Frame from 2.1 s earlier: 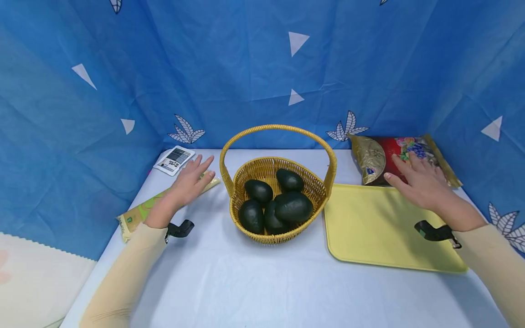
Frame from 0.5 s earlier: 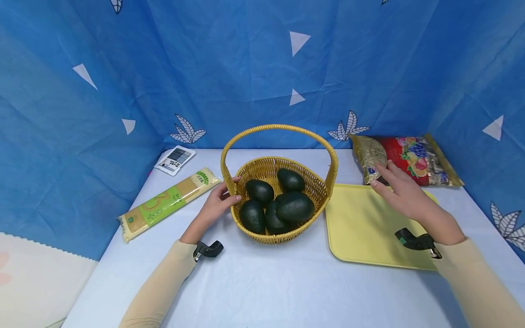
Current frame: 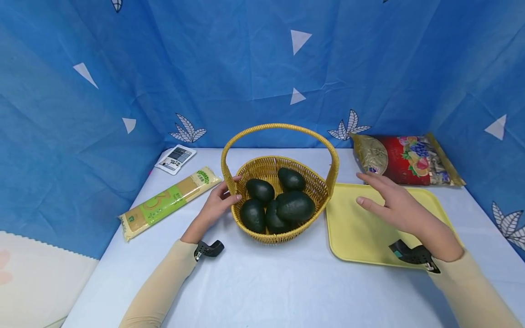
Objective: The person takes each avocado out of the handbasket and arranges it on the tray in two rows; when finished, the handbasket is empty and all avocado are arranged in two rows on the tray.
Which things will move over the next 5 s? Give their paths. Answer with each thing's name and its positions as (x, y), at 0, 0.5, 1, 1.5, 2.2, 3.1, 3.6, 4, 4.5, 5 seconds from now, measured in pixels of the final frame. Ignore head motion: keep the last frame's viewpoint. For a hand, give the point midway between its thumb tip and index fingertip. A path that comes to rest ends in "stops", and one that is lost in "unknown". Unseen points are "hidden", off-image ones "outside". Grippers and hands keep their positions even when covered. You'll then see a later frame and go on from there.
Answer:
dark green avocado: (295, 207) (295, 207) (295, 207) (295, 207) (295, 207) (297, 203) (302, 204) (323, 212) (344, 216) (349, 207)
right hand: (358, 188) (328, 209) (301, 209) (298, 218) (296, 217) (290, 204) (300, 202) (323, 213) (344, 216) (348, 204)

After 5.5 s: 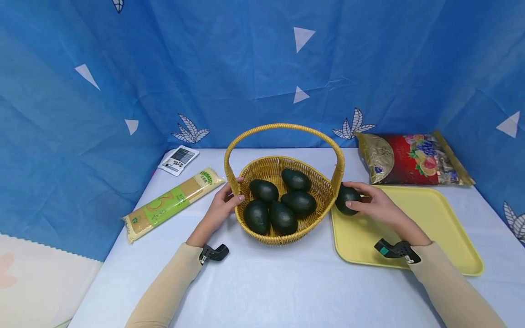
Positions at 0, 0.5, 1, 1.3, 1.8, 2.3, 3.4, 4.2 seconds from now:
right hand: (346, 194) (345, 192) (347, 190) (346, 190) (348, 188) (350, 189) (352, 188) (363, 181)

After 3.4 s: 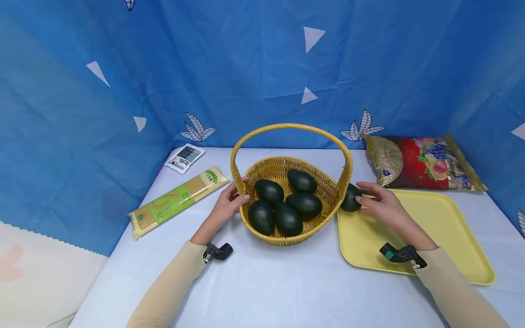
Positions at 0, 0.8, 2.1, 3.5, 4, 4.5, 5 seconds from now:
right hand: (359, 190) (371, 184) (293, 208) (278, 224) (278, 225) (279, 221) (287, 212)

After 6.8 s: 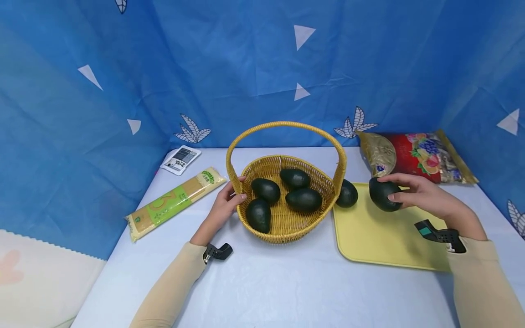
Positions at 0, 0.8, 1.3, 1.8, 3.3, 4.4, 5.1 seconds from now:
right hand: (387, 190) (388, 189) (386, 188) (392, 185) (345, 198) (257, 212) (258, 220)

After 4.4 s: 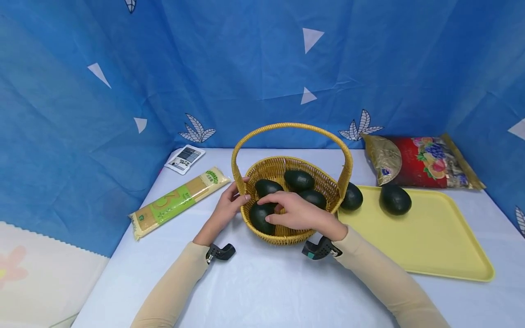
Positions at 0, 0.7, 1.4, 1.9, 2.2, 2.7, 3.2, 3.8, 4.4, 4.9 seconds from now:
dark green avocado: (262, 218) (265, 218) (266, 219) (267, 219) (271, 219) (288, 209) (337, 211) (406, 205) (437, 199) (442, 201)
right hand: (261, 213) (262, 221) (259, 223) (260, 225) (262, 220) (282, 207) (333, 208) (403, 196) (441, 189) (442, 190)

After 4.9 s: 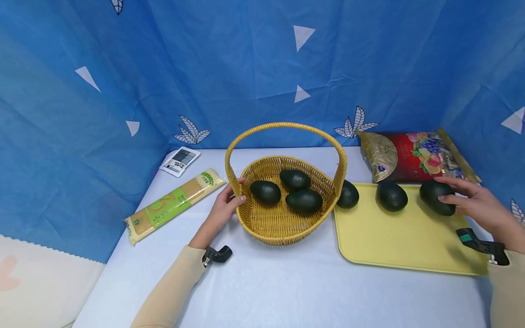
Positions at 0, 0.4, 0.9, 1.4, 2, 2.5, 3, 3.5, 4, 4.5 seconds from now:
right hand: (437, 185) (440, 188) (445, 187) (452, 184) (451, 181) (439, 172) (378, 186) (318, 203) (299, 205) (297, 208)

